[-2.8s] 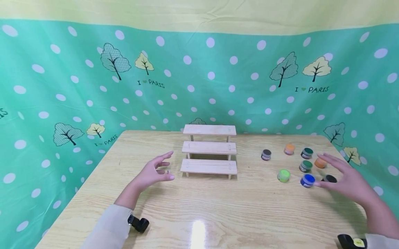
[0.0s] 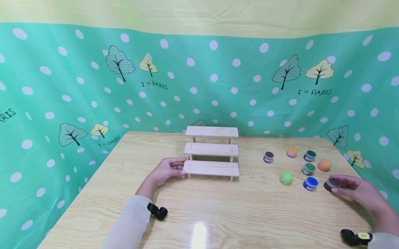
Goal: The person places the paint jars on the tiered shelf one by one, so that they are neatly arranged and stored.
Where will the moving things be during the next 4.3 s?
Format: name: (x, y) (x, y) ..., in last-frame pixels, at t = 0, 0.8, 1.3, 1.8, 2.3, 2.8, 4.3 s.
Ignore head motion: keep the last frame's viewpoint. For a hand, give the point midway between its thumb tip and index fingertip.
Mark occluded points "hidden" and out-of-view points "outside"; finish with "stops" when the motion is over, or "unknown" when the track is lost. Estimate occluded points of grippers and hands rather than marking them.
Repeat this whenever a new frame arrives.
dark brown paint jar: (332, 184) (322, 172) (312, 166) (297, 158) (280, 155) (265, 149) (228, 136)
right hand: (331, 185) (322, 172) (315, 164) (297, 157) (281, 153) (264, 149) (225, 136)

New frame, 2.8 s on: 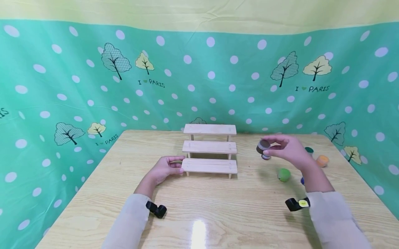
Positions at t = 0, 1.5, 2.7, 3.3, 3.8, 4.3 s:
dark brown paint jar: (263, 147) (226, 134) (204, 127) (198, 125) (194, 126) (194, 126)
right hand: (262, 147) (223, 134) (200, 126) (194, 124) (191, 124) (194, 122)

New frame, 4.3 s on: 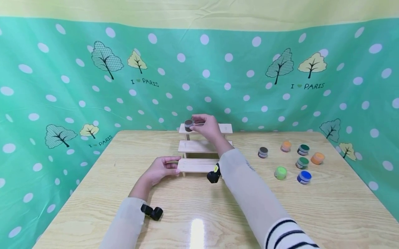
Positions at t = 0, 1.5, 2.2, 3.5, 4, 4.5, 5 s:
right hand: (189, 122) (202, 135) (219, 142) (255, 153) (273, 158) (287, 161) (300, 164)

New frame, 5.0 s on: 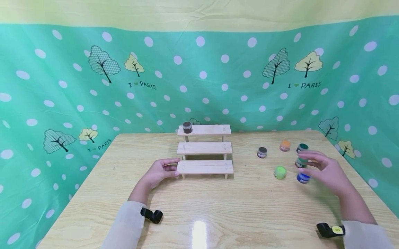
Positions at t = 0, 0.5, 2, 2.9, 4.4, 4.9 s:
blue paint jar: (303, 177) (303, 177) (301, 175) (286, 165) (249, 146) (237, 136)
right hand: (299, 163) (308, 167) (301, 174) (288, 164) (247, 146) (234, 137)

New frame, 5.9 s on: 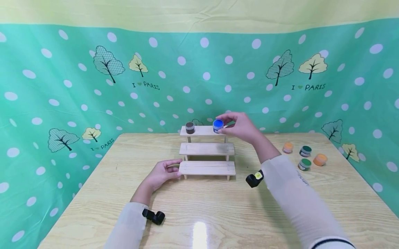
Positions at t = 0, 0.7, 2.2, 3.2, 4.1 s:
blue paint jar: (218, 126) (207, 128) stops
right hand: (215, 126) (203, 128) (209, 126) (225, 138) (248, 150)

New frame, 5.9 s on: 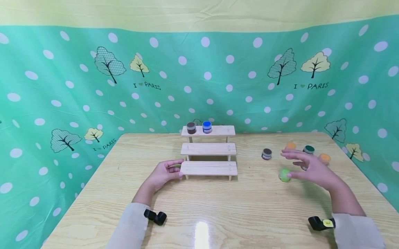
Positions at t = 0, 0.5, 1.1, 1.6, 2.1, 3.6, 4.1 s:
light green paint jar: (284, 175) (284, 175) (283, 177) (279, 177) (272, 170) (253, 156) (245, 148)
right hand: (284, 166) (284, 172) (282, 178) (279, 178) (272, 171) (252, 155) (244, 149)

